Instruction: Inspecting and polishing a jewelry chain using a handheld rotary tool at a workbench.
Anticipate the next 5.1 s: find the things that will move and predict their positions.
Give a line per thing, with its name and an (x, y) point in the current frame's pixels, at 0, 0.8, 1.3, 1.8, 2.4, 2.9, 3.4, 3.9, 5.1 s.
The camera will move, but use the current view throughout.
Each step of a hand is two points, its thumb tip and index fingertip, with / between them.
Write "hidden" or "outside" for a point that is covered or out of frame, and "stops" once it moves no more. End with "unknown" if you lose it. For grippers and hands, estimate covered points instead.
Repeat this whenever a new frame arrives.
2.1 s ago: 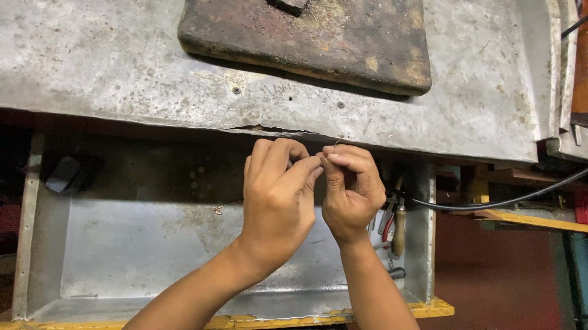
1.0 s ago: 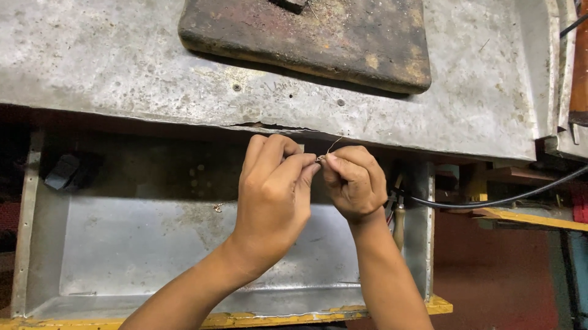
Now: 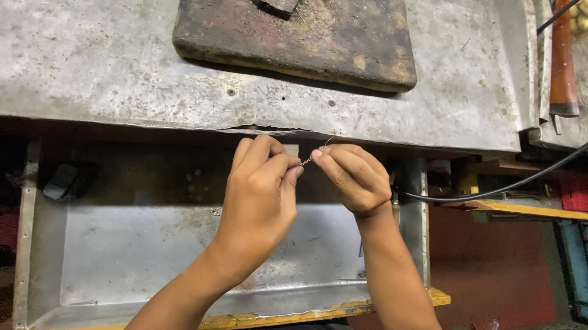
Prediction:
thin gold chain: (305, 162) (303, 157) (302, 151) (296, 156) (292, 158) (295, 155) (297, 156) (294, 159) (291, 160)
silver rotary tool handpiece: hidden (365, 173) (350, 190) (320, 245) (352, 266) (396, 215) (344, 205) (336, 205) (331, 208)
left hand: (295, 167)/(299, 165) (289, 169)/(292, 178) (286, 166)/(293, 161) (279, 167)/(288, 176) (280, 169)/(287, 166) (283, 166)/(293, 168) stops
right hand: (319, 152)/(316, 154) (365, 185)/(369, 173) (374, 197)/(364, 194) (376, 244)/(350, 245) (374, 260)/(354, 260) (413, 234)/(408, 212) (323, 197)/(346, 185) (317, 192)/(335, 179) (310, 195)/(330, 181)

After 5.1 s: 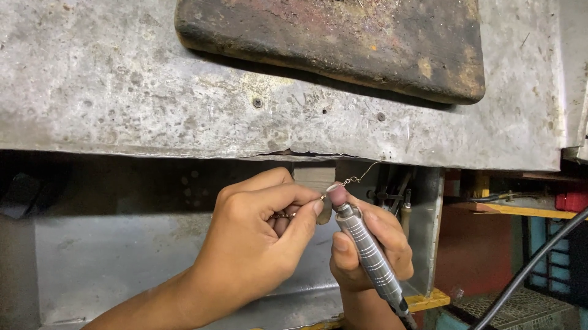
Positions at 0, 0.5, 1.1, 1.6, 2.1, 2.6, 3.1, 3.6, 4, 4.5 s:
silver rotary tool handpiece: (369, 254) (367, 253) (365, 257) (363, 258) (373, 255) (359, 255) (354, 252) (355, 255) (361, 250) (359, 255)
right hand: (342, 235)/(366, 217) (337, 234)/(363, 218) (338, 236)/(364, 222) (336, 236)/(362, 221) (347, 236)/(369, 219) (332, 235)/(358, 219) (327, 233)/(355, 218) (328, 236)/(355, 221) stops

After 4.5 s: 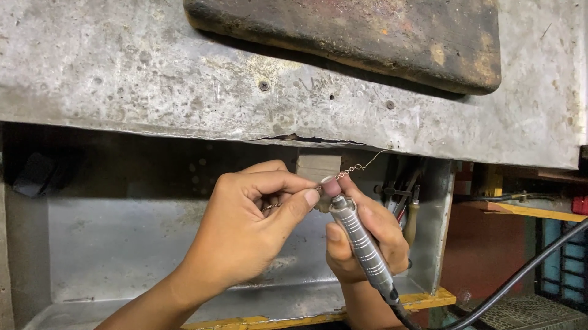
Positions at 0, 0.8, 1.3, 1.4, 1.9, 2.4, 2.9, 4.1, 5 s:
silver rotary tool handpiece: (363, 245) (368, 244) (358, 247) (361, 243) (354, 246) (361, 240) (350, 246) (356, 249) (367, 248)
right hand: (336, 224)/(363, 213) (342, 225)/(369, 212) (333, 228)/(362, 214) (336, 226)/(364, 211) (330, 230)/(358, 214) (334, 223)/(362, 209) (327, 229)/(357, 215) (331, 238)/(357, 219) (343, 236)/(366, 217)

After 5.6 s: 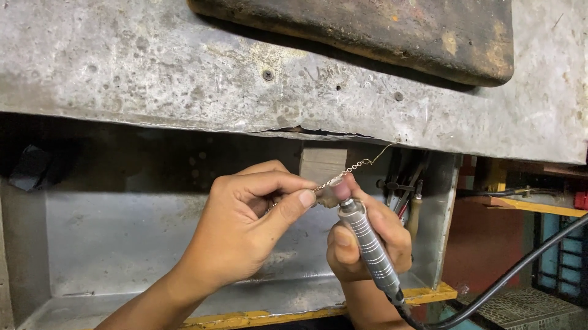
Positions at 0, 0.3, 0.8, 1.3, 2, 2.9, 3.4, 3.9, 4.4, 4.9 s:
thin gold chain: (325, 184) (323, 185) (323, 185) (340, 174) (333, 178) (329, 180) (324, 184) (329, 179) (334, 176) (334, 176)
silver rotary tool handpiece: (370, 246) (365, 244) (362, 241) (358, 243) (352, 246) (352, 247) (365, 240) (349, 247) (353, 244) (354, 244)
right hand: (345, 231)/(370, 214) (341, 231)/(365, 214) (337, 222)/(367, 210) (334, 230)/(363, 214) (329, 228)/(357, 217) (330, 230)/(357, 217) (339, 222)/(369, 209) (325, 233)/(353, 218) stops

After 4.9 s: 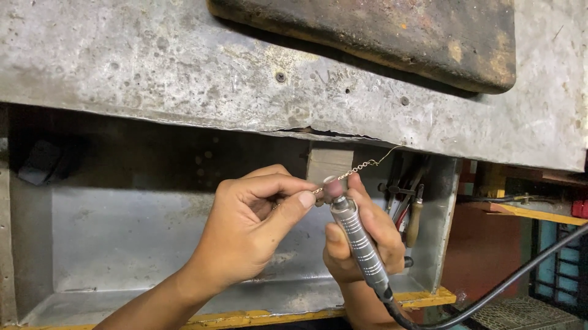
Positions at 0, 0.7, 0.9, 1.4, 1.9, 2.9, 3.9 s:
thin gold chain: (341, 177) (337, 179) (337, 181) (342, 177) (344, 175) (333, 180) (329, 189)
silver rotary tool handpiece: (359, 244) (357, 247) (354, 250) (360, 245) (360, 243) (348, 250) (367, 253)
right hand: (334, 231)/(360, 216) (334, 233)/(361, 219) (331, 237)/(357, 221) (333, 226)/(363, 215) (333, 226)/(364, 213) (324, 232)/(351, 221) (345, 238)/(372, 223)

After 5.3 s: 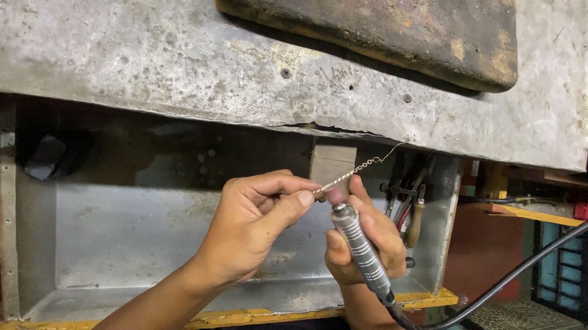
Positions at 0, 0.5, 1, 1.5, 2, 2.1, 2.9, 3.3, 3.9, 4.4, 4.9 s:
thin gold chain: (333, 183) (327, 188) (330, 186) (327, 186) (321, 189) (320, 189) (328, 193) (327, 187) (334, 182) (335, 181) (325, 187)
silver rotary tool handpiece: (362, 250) (365, 241) (371, 240) (367, 245) (369, 250) (370, 251) (372, 252) (367, 246) (353, 247) (356, 247) (364, 242)
left hand: (311, 195)/(324, 192) (312, 197)/(324, 192) (311, 199)/(323, 193) (307, 203)/(313, 202) (304, 202)/(305, 203) (301, 200)/(304, 205) (307, 213)/(298, 222) (304, 206)/(296, 214) stops
right hand: (337, 236)/(365, 220) (340, 224)/(370, 213) (346, 220)/(375, 210) (343, 227)/(371, 214) (346, 237)/(375, 221) (347, 236)/(376, 221) (350, 237)/(377, 221) (341, 231)/(370, 215) (328, 231)/(357, 220) (331, 234)/(360, 221) (339, 227)/(368, 215)

